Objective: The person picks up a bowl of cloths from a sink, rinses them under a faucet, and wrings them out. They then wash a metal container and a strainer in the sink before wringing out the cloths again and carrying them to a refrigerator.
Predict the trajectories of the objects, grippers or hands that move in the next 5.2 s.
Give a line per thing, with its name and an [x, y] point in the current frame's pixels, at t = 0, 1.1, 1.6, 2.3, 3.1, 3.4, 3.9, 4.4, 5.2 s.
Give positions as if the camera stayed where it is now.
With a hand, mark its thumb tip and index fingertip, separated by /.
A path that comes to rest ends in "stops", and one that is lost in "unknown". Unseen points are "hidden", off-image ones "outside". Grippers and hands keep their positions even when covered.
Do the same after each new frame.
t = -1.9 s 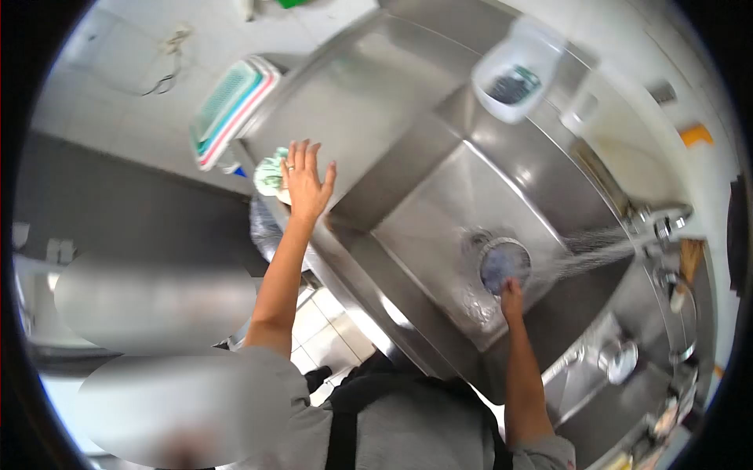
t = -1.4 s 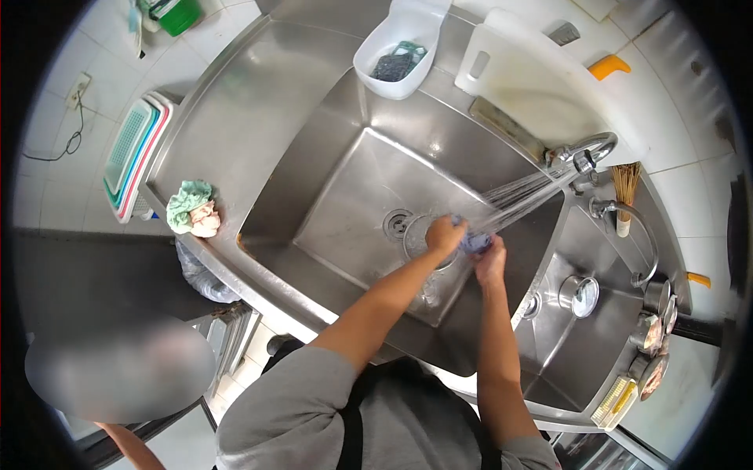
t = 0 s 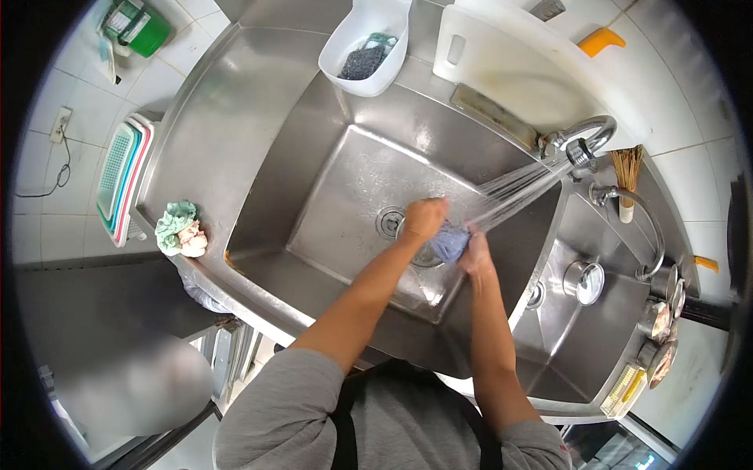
lavender-blue cloth: [449, 243] [462, 223] [472, 237] [481, 222] [480, 223] [489, 220] [302, 245] [185, 261] [198, 258]
round metal container: [422, 243] [422, 243] [422, 243] [422, 243] [422, 243] [422, 243] [422, 243] [426, 239] [421, 284]
left hand: [446, 203]/[440, 212] [461, 204]/[470, 196] [490, 217]/[502, 208] [497, 208]/[501, 200] [491, 222]/[488, 203] [506, 229]/[512, 213] [398, 236]/[396, 236] [214, 266]/[197, 248] [205, 266]/[194, 253]
right hand: [464, 221]/[450, 221] [478, 215]/[468, 209] [476, 221]/[459, 220] [510, 218]/[468, 213] [466, 232]/[464, 226] [493, 220]/[479, 216] [392, 270]/[398, 257] [416, 273]/[417, 264] [441, 262]/[444, 268]

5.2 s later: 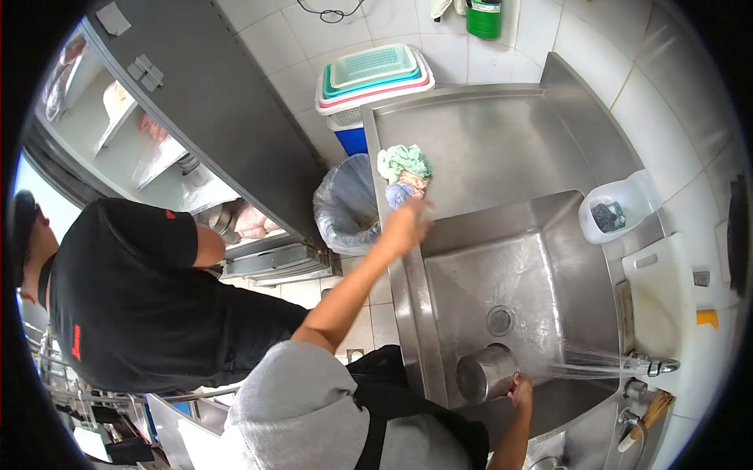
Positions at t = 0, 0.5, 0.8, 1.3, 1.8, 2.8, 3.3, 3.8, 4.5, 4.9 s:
round metal container: [487, 374] [532, 360] [530, 365] [521, 362] [522, 367] [531, 355] [542, 358] [529, 354] [563, 365] [555, 359]
pale green cloth: [408, 160] [411, 146] [413, 140] [390, 150] [405, 162] stops
left hand: [428, 220]/[429, 203] [402, 127]/[404, 132] [389, 125]/[398, 125] [371, 128]/[385, 118] [386, 145]/[394, 141] [364, 209]/[355, 196] [370, 215]/[370, 202] [502, 333]/[508, 321] [527, 345]/[529, 337] [551, 347]/[541, 339]
right hand: [516, 372]/[513, 377] [525, 362]/[536, 366] [522, 368]/[531, 373] [528, 367]/[532, 369] [530, 368]/[529, 373] [551, 368]/[542, 367] [549, 370]/[542, 364] [525, 365]/[533, 364] [537, 372]/[544, 370] [533, 369]/[537, 369]

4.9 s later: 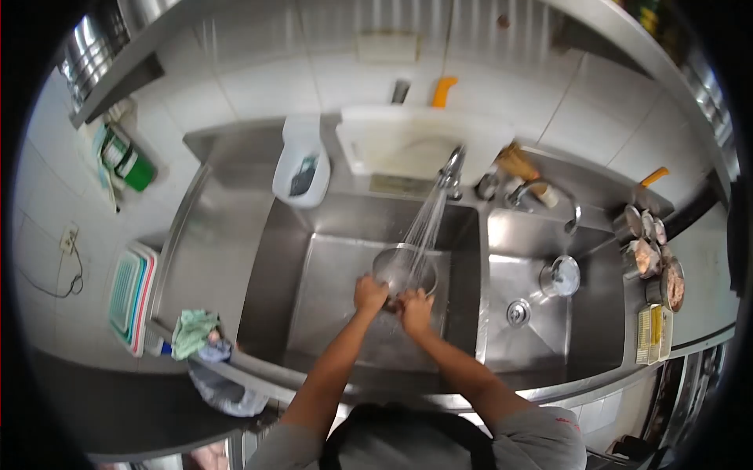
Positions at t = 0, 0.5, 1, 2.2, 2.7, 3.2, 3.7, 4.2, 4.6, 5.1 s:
round metal container: [404, 276] [408, 273] [403, 283] [408, 295] [408, 294] [424, 285] [391, 304] [420, 279] [403, 288] [394, 292]
left hand: [385, 280]/[376, 286] [411, 256]/[414, 253] [408, 261]/[409, 257] [362, 297]/[359, 285] [323, 353]/[319, 342] [317, 353]/[314, 342] [371, 315]/[354, 301] [377, 285]/[364, 275] [329, 325]/[329, 323] [364, 362]/[332, 319]
right hand: [397, 304]/[400, 300] [408, 281]/[411, 270] [396, 282]/[389, 279] [419, 302]/[420, 292] [409, 308]/[410, 300] [420, 319]/[425, 315] [410, 350]/[408, 349] [415, 309]/[417, 303] [404, 293]/[407, 284] [434, 303]/[416, 303]

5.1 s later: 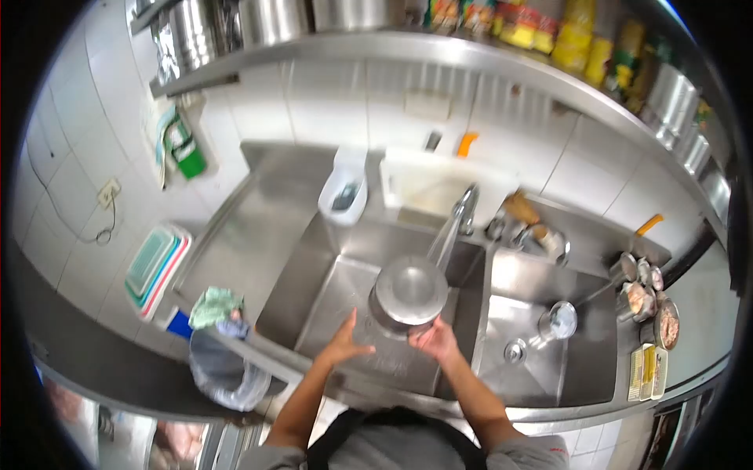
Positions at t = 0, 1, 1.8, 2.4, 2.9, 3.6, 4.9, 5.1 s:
lavender-blue cloth: [234, 328] [234, 328] [234, 328] [234, 328] [234, 328] [234, 328] [245, 390] [229, 424]
pale green cloth: [215, 307] [215, 307] [215, 307] [215, 307] [215, 304] [299, 314] [254, 410] [250, 444]
bunch of peach and mint cloths: [235, 315] [235, 315] [235, 315] [235, 315] [235, 315] [220, 303] [223, 368] [236, 413]
left hand: [374, 349]/[353, 310] [443, 89]/[428, 72] [409, 312]/[444, 299] [300, 344]/[295, 310] [200, 310]/[198, 299] [226, 326]/[216, 286] [233, 399]/[225, 386] [212, 434]/[219, 421]
right hand: [439, 310]/[424, 309] [447, 220]/[433, 229] [463, 226]/[473, 235] [477, 229]/[465, 230] [350, 290]/[350, 293] [284, 290]/[280, 295] [220, 369]/[216, 366] [213, 402]/[213, 410]

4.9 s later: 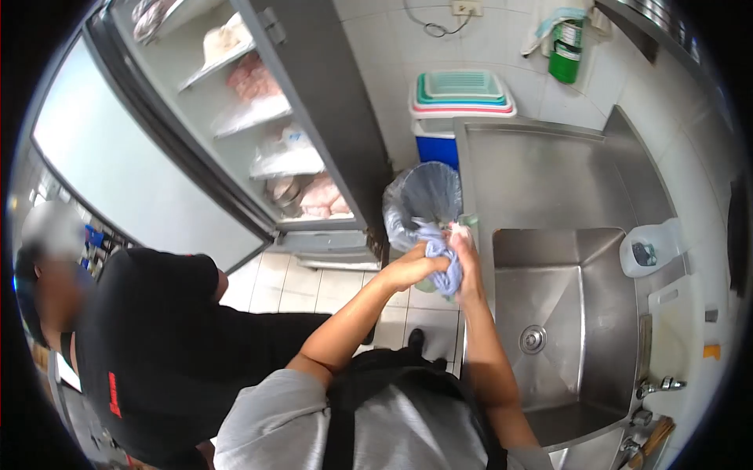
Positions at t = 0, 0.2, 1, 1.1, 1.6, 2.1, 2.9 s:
lavender-blue cloth: [441, 261] [389, 258] [300, 258] [307, 264] [277, 288] [302, 278] [270, 278]
pale green cloth: [428, 283] [382, 291] [303, 285] [313, 291] [283, 298] [281, 286] [277, 271]
bunch of peach and mint cloths: [459, 233] [412, 264] [332, 265] [338, 267] [325, 242] [305, 246] [256, 249]
left hand: [434, 261]/[437, 241] [374, 252]/[391, 250] [272, 254]/[290, 246] [281, 256]/[299, 253] [252, 283]/[267, 260] [317, 270]/[282, 265] [247, 263]/[259, 257]
right hand: [466, 238]/[460, 227] [417, 241]/[405, 242] [321, 249]/[317, 246] [324, 259]/[319, 256] [322, 222]/[312, 220] [295, 254]/[294, 240] [251, 257]/[244, 245]

